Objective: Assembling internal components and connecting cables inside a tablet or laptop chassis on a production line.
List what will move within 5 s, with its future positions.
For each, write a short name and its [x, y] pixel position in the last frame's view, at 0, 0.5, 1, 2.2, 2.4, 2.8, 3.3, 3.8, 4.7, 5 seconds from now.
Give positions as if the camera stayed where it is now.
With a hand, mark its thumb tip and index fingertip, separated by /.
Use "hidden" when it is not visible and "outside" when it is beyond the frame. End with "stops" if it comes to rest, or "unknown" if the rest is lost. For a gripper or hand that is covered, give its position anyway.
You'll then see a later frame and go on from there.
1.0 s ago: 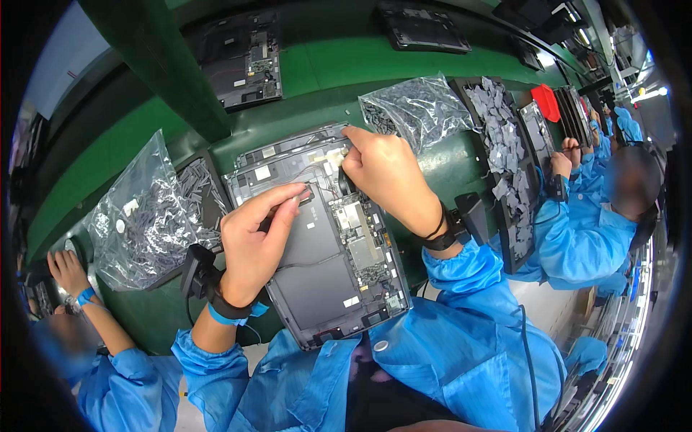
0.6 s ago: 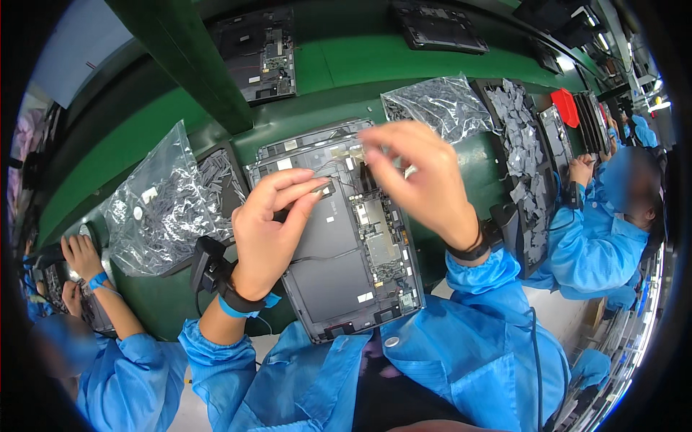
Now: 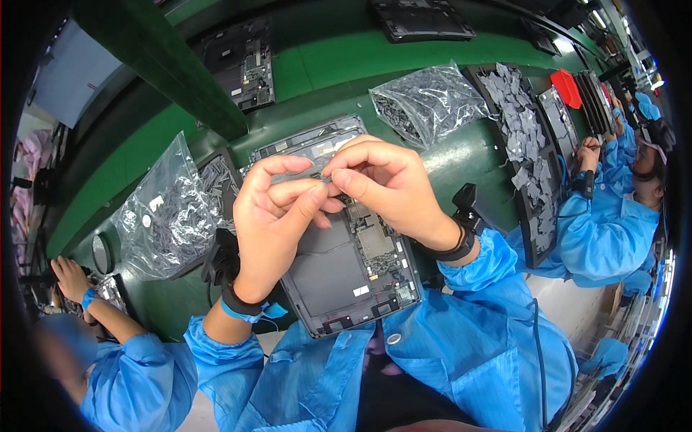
small thin gray plastic clip: [323, 179] [386, 94] [354, 130] [332, 127] [336, 126] [335, 125] [343, 124] [343, 124] hidden hidden
flat gray plastic cover plate: hidden hidden hidden hidden hidden hidden hidden hidden [394, 164] [374, 176]
left hand: [318, 188]/[304, 162] [308, 150]/[308, 138] [312, 136]/[313, 128] [327, 140]/[328, 132] [328, 140]/[329, 131] [329, 141]/[328, 135] [330, 138]/[325, 133] [330, 138]/[326, 132] [332, 170]/[333, 160] [355, 175]/[359, 150]
right hand: [338, 176]/[329, 172] [391, 99]/[376, 85] [359, 136]/[362, 128] [352, 139]/[353, 134] [353, 139]/[353, 133] [359, 139]/[361, 136] [369, 124]/[375, 124] [360, 139]/[375, 141] [401, 178]/[406, 173] [393, 182]/[389, 172]

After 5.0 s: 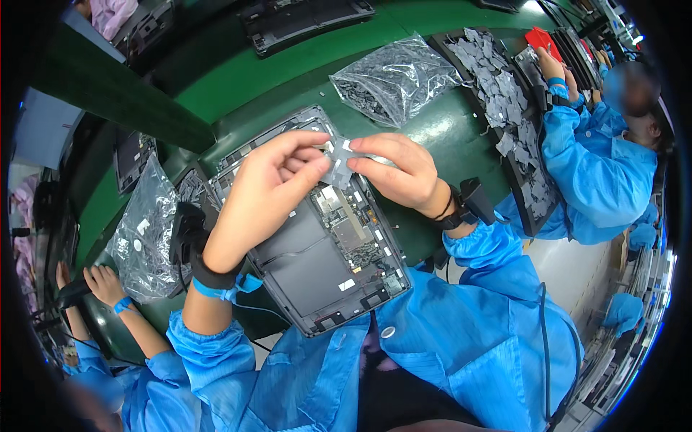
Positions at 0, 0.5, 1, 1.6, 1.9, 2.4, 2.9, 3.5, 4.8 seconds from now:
open gray tablet chassis with circuit board: [316, 225] [316, 225] [316, 225] [316, 225] [316, 225] [316, 225] [309, 224] [306, 233] [361, 22]
flat gray plastic cover plate: [339, 163] [305, 140] [307, 137] [308, 135] [308, 137] [307, 138] [311, 138] [311, 131] hidden
dark tablet chassis: [307, 24] [307, 24] [307, 24] [307, 24] [307, 24] [307, 24] [307, 24] [307, 24] [255, 42]
left hand: [321, 166]/[323, 139] [307, 146]/[294, 123] [277, 135]/[279, 123] [291, 135]/[290, 128] [292, 135]/[291, 130] [260, 181]/[260, 151] [262, 273]/[234, 241] [274, 285]/[251, 249] [213, 89]/[199, 80]
right hand: [365, 166]/[356, 157] [346, 168]/[329, 160] [345, 170]/[326, 154] [338, 169]/[328, 156] [342, 172]/[327, 155] [351, 174]/[319, 147] [366, 160]/[335, 137] [384, 238]/[370, 191] [391, 9]/[389, 5]

